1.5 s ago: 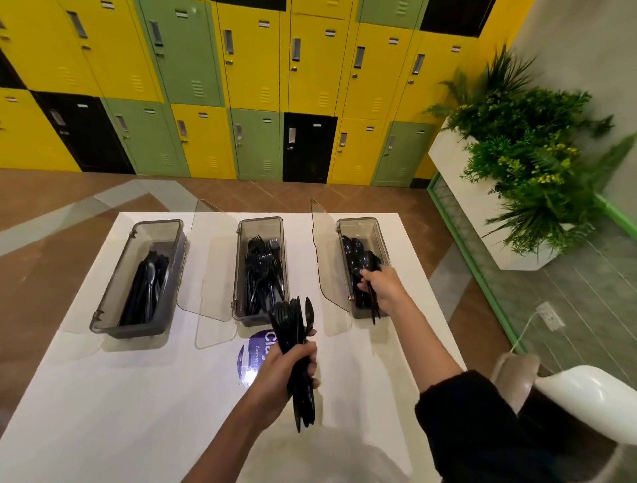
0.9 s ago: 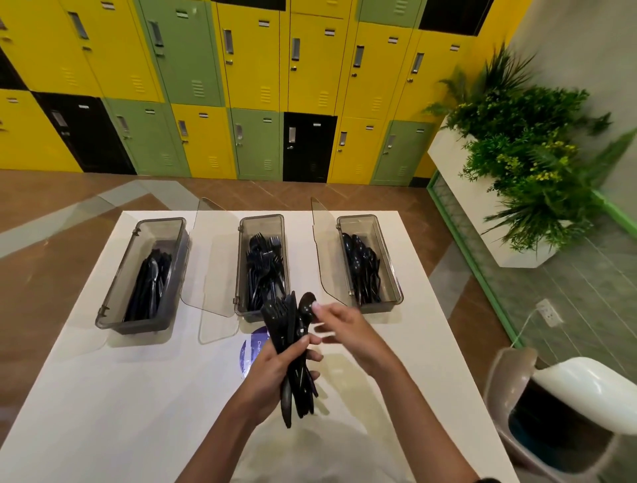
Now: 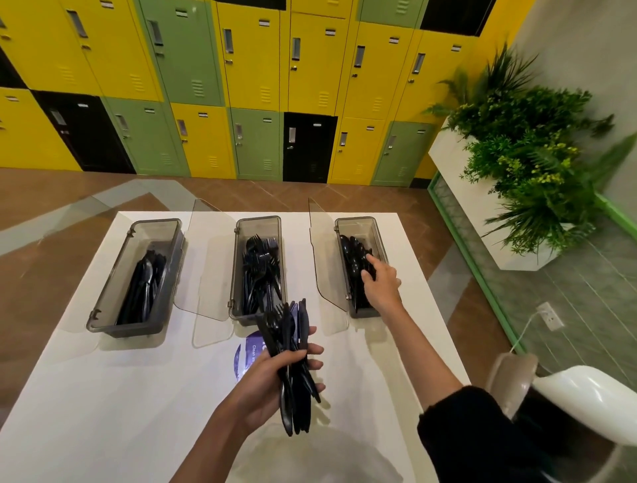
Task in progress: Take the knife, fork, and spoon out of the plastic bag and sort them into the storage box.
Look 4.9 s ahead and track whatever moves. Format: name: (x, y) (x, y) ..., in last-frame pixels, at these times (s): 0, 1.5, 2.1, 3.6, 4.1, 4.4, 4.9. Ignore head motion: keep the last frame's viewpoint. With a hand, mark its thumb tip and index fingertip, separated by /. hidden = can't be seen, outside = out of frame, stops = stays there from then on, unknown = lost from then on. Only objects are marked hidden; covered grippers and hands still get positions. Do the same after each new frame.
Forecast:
bunch of black plastic cutlery: (291, 361) (251, 423) (228, 423) (70, 360) (60, 361) (62, 365) (95, 382)
few black plastic knives: hidden (340, 386) (293, 404) (129, 327) (143, 260) (121, 283) hidden
left hand: (308, 353)/(321, 333) (278, 407)/(290, 385) (261, 416)/(269, 410) (90, 332)/(104, 324) (79, 331)/(101, 327) (84, 330)/(106, 325) (124, 347)/(147, 344)
right hand: (365, 270)/(366, 257) (320, 331)/(313, 337) (253, 373)/(247, 379) (85, 316)/(99, 320) (126, 243)/(137, 247) (99, 271)/(116, 272) (173, 266)/(166, 274)

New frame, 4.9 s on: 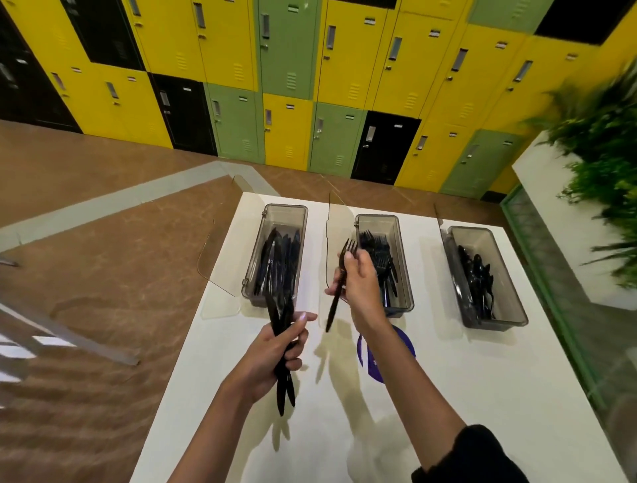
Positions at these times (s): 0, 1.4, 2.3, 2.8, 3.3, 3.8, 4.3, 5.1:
bunch of black plastic cutlery: (282, 344) (357, 339) (339, 311) (374, 328) hidden hidden hidden hidden
black plastic fork: (339, 284) (419, 348) hidden hidden hidden hidden hidden hidden
black plastic knife: hidden (379, 344) (348, 305) (382, 330) (435, 322) (521, 306) (460, 374) (323, 257)
black plastic knife: hidden hidden hidden hidden (443, 337) (466, 334) (465, 373) (326, 260)
black plastic spoon: hidden (346, 328) (332, 308) (364, 318) (390, 317) (393, 300) (412, 307) (297, 301)
left hand: (307, 317)/(318, 319) (367, 321)/(377, 308) (340, 294)/(351, 287) (366, 297)/(386, 291) (406, 309)/(416, 305) (425, 310)/(418, 306) (438, 307)/(433, 315) (303, 300)/(320, 302)
right hand: (346, 253)/(339, 259) (399, 327)/(394, 322) (380, 326)/(374, 331) (401, 354)/(391, 369) (474, 336)/(473, 336) (554, 285)/(543, 286) (448, 328)/(443, 347) (321, 232)/(312, 232)

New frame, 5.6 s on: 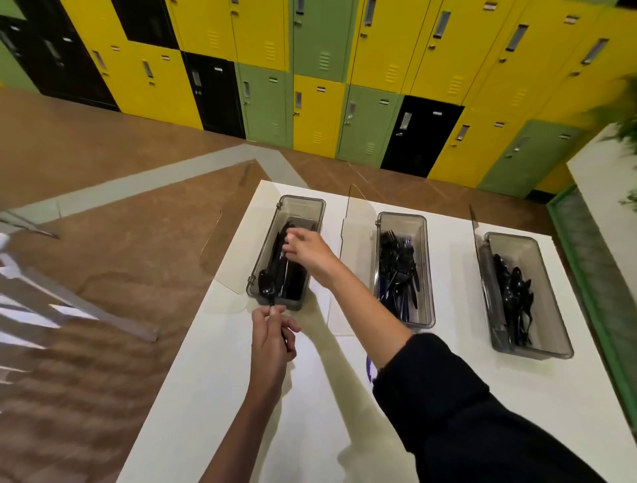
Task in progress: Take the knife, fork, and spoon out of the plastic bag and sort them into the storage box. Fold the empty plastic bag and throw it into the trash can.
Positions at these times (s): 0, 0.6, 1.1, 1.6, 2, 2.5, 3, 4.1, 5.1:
translucent white plastic bag: (395, 470) (395, 470) (395, 470) (395, 470) (395, 470) (395, 470) (436, 463) (412, 376) (399, 395)
black plastic spoon: (272, 304) (445, 285) (558, 294) (519, 303) (519, 298) hidden hidden hidden hidden
left hand: (274, 309)/(286, 311) (427, 333)/(438, 342) (507, 324)/(491, 316) (498, 319)/(495, 319) (499, 320)/(495, 318) outside/(510, 454) (467, 457)/(503, 470) (502, 480)/(485, 470) (422, 443)/(390, 465)
right hand: (289, 236)/(288, 234) (449, 265)/(443, 263) (568, 281)/(561, 279) (499, 310)/(519, 302) (509, 298)/(527, 295) (516, 405)/(517, 403) outside outside (534, 465)/(527, 465)

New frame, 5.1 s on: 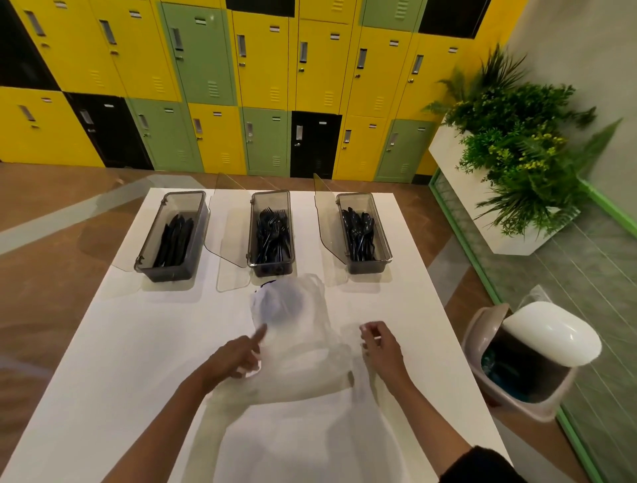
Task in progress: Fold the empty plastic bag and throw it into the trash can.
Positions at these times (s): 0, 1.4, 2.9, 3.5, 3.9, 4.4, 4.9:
translucent white plastic bag: (297, 334) (288, 333) (301, 313) (304, 320) (303, 339) (305, 335) (298, 329)
left hand: (269, 324)/(261, 358) (289, 393)/(290, 342) (299, 309)/(293, 306) (301, 346)/(280, 358) (292, 342)/(280, 327) (300, 354)/(302, 353) (297, 323)/(281, 326)
right hand: (363, 329)/(361, 332) (316, 395)/(315, 337) (311, 317)/(328, 284) (310, 339)/(318, 336) (319, 327)/(331, 350) (324, 348)/(319, 347) (315, 319)/(319, 328)

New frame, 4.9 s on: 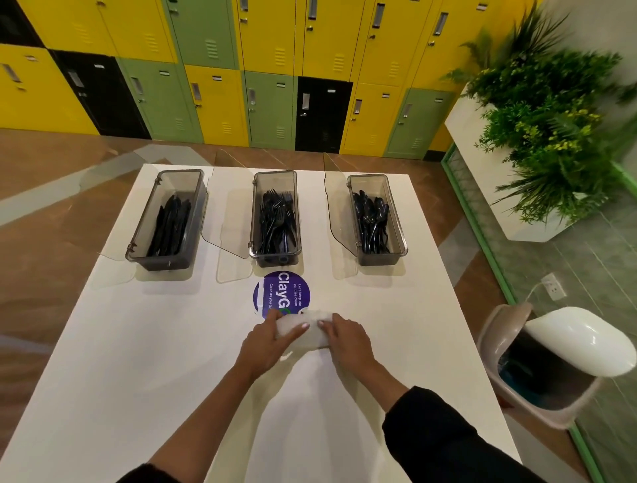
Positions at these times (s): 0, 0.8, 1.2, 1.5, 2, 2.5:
translucent white plastic bag: (305, 331) (306, 344) (374, 330) (480, 341) (519, 360) (496, 372)
left hand: (303, 322)/(286, 324) (289, 328)/(282, 338) (363, 311)/(364, 314) (466, 319)/(463, 324) (503, 350)/(489, 332) (510, 350)/(497, 324)
right hand: (323, 318)/(327, 325) (332, 328)/(345, 335) (392, 315)/(383, 321) (504, 336)/(495, 337) (550, 372)/(551, 373) (512, 377)/(525, 379)

